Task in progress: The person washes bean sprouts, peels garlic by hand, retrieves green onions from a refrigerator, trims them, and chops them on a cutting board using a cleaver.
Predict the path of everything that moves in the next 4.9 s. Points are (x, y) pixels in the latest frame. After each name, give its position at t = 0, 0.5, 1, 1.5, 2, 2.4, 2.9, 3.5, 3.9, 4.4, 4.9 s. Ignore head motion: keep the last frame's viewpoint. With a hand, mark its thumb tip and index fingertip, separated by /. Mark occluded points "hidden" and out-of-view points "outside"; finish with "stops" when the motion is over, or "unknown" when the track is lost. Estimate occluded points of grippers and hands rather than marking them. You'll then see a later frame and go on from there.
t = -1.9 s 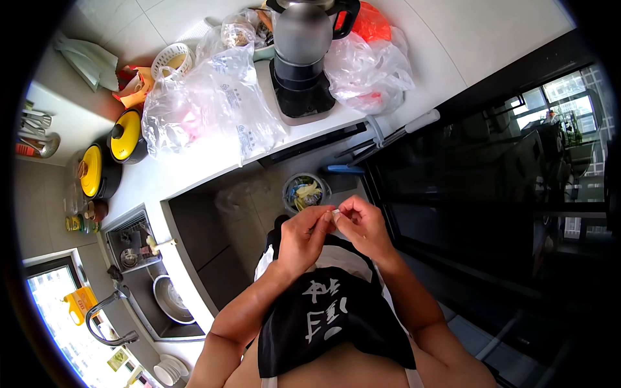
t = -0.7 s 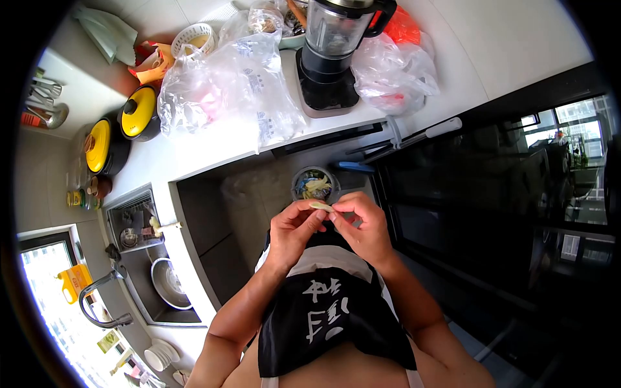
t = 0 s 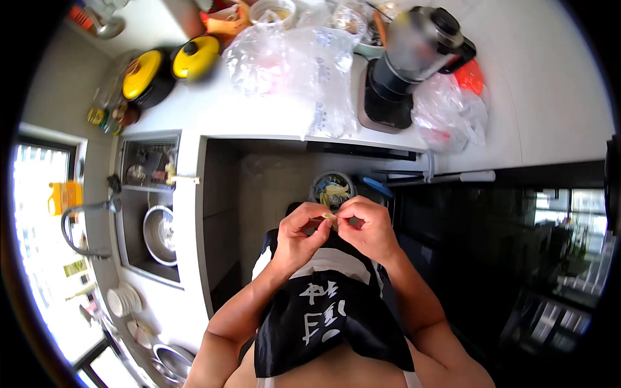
garlic clove: (329, 216) (337, 244) (273, 304) (250, 368) outside hidden hidden hidden hidden hidden hidden
left hand: (328, 223)/(330, 215) (339, 249)/(338, 241) (260, 306)/(261, 305) (249, 367)/(249, 367) outside (178, 382)/(180, 380) (262, 383)/(263, 380) (344, 362)/(349, 357) outside/(361, 386) outside outside
right hand: (340, 221)/(342, 218) (348, 236)/(353, 234) (388, 199)/(385, 179) (299, 275)/(294, 270) (248, 321)/(245, 316) (228, 320)/(227, 315) (219, 364)/(220, 361) (249, 364)/(245, 362) (268, 368)/(268, 365) outside outside

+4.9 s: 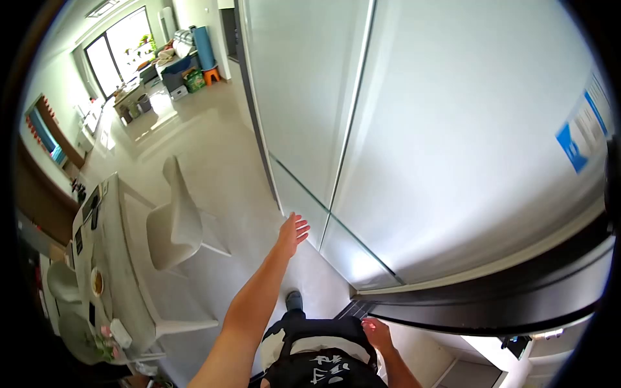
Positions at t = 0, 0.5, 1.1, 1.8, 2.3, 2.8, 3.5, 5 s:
white refrigerator door: (301, 97) (324, 71) (326, 69) (195, 60) (209, 42) (209, 45) (209, 53) (193, 6)
left hand: (293, 213)/(300, 217) (307, 184)/(319, 191) (288, 198)/(302, 205) (211, 191)/(219, 191) (221, 176)/(227, 178) (222, 180)/(227, 182) (220, 192)/(224, 196) (309, 122)/(316, 112)
right hand: (364, 324)/(364, 320) (351, 287)/(351, 283) (341, 257)/(341, 253) (302, 24)/(305, 15) outside outside outside outside

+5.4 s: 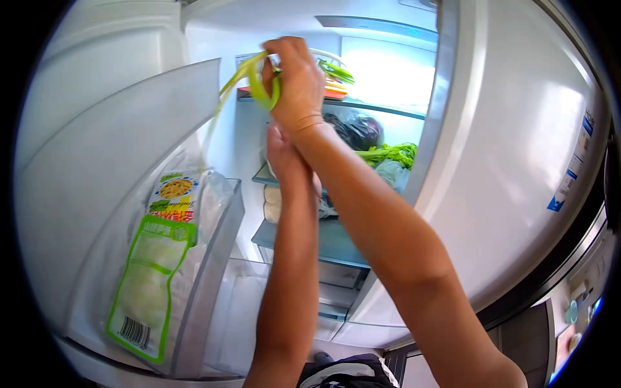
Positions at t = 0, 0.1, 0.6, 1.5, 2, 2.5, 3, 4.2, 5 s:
white refrigerator door: (126, 209) (126, 209) (126, 209) (136, 207) (151, 226) (303, 171) (353, 271) hidden hidden
single green onion: (262, 68) (244, 78) (443, 84) (414, 328) (434, 350) (489, 362) (533, 365) hidden hidden
bunch of green onions: (334, 76) (340, 72) (316, 66) (316, 66) (316, 66) hidden hidden hidden hidden
left hand: (290, 121)/(292, 109) (310, 100)/(309, 85) (352, 85)/(347, 73) (216, 380)/(219, 374) (247, 379)/(243, 370) (344, 322)/(348, 325) (420, 342)/(420, 346) unknown
right hand: (270, 66)/(268, 50) (257, 75)/(248, 59) (443, 91)/(456, 67) (402, 336)/(399, 333) (421, 356)/(421, 348) (483, 366)/(483, 360) (530, 365)/(528, 362) unknown

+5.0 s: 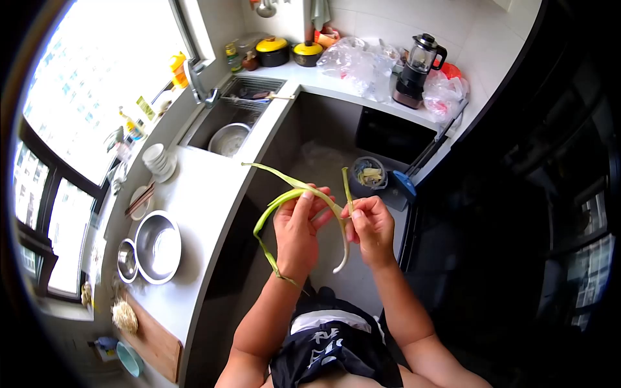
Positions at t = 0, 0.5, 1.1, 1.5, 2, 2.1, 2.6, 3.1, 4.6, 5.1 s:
single green onion: (315, 192) (336, 72) (347, 41) (365, 49) (386, 55) (385, 55) (380, 61) (374, 61) (370, 80) (371, 89)
wilted outer onion leaf: (347, 192) (369, 138) (395, 138) (395, 123) hidden hidden hidden hidden hidden hidden
left hand: (306, 193)/(314, 187) (323, 68)/(329, 67) (331, 33)/(335, 33) (354, 43)/(359, 44) (380, 52)/(386, 54) (381, 49)/(386, 53) (379, 60)/(380, 62) (375, 61)/(375, 62) (373, 82)/(371, 79) (368, 85)/(367, 83)
right hand: (355, 211)/(355, 211) (377, 150)/(380, 149) (403, 147)/(405, 147) (400, 128)/(402, 128) (401, 68)/(394, 74) (399, 67)/(393, 73) (390, 65)/(389, 63) (383, 64)/(384, 64) (378, 82)/(378, 85) (384, 89)/(383, 91)

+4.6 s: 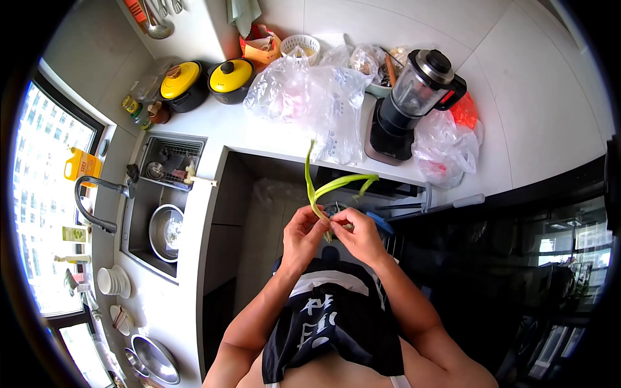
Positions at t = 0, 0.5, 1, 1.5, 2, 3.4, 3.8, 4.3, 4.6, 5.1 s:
single green onion: (320, 213) (323, 221) (254, 198) (243, 204) (290, 209) (305, 218) (327, 226) (332, 229) (313, 230) (220, 295)
thin strip of onion skin: hidden (342, 204) (355, 240) (375, 211) hidden hidden hidden hidden hidden hidden
green onion leaf tip: hidden hidden hidden hidden (342, 173) (367, 200) (360, 228) (350, 227) (367, 204) (317, 230)
left hand: (325, 221)/(322, 208) (317, 220)/(316, 212) (255, 197)/(251, 187) (242, 199)/(237, 189) (287, 218)/(289, 209) (313, 221)/(311, 216) (331, 229)/(329, 225) (337, 234)/(332, 236) (313, 234)/(309, 232) (223, 292)/(222, 289)
right hand: (334, 221)/(335, 222) (347, 213)/(346, 213) (377, 232)/(375, 234) (381, 220)/(379, 220) (329, 204)/(332, 186) (373, 203)/(370, 200) (344, 228)/(342, 221) (344, 229)/(349, 226) (359, 204)/(363, 200) (331, 241)/(337, 239)

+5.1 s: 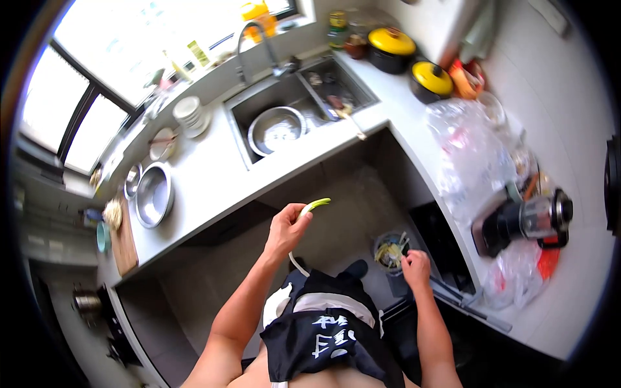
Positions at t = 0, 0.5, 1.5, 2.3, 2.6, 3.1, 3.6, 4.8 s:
single green onion: (303, 213) (175, 252) (115, 255) (123, 245) (127, 241) stops
left hand: (310, 214)/(308, 212) (174, 255)/(176, 247) (118, 250)/(118, 247) (129, 241)/(121, 237) (132, 229)/(129, 226) (217, 203)/(223, 192) (231, 146)/(235, 138) (219, 196)/(220, 192)
right hand: (403, 259)/(408, 262) (220, 256)/(220, 251) (123, 228)/(125, 227) (136, 237)/(138, 235) (164, 229)/(166, 228) (224, 190)/(229, 186) (311, 116)/(316, 112) (326, 117)/(325, 108)

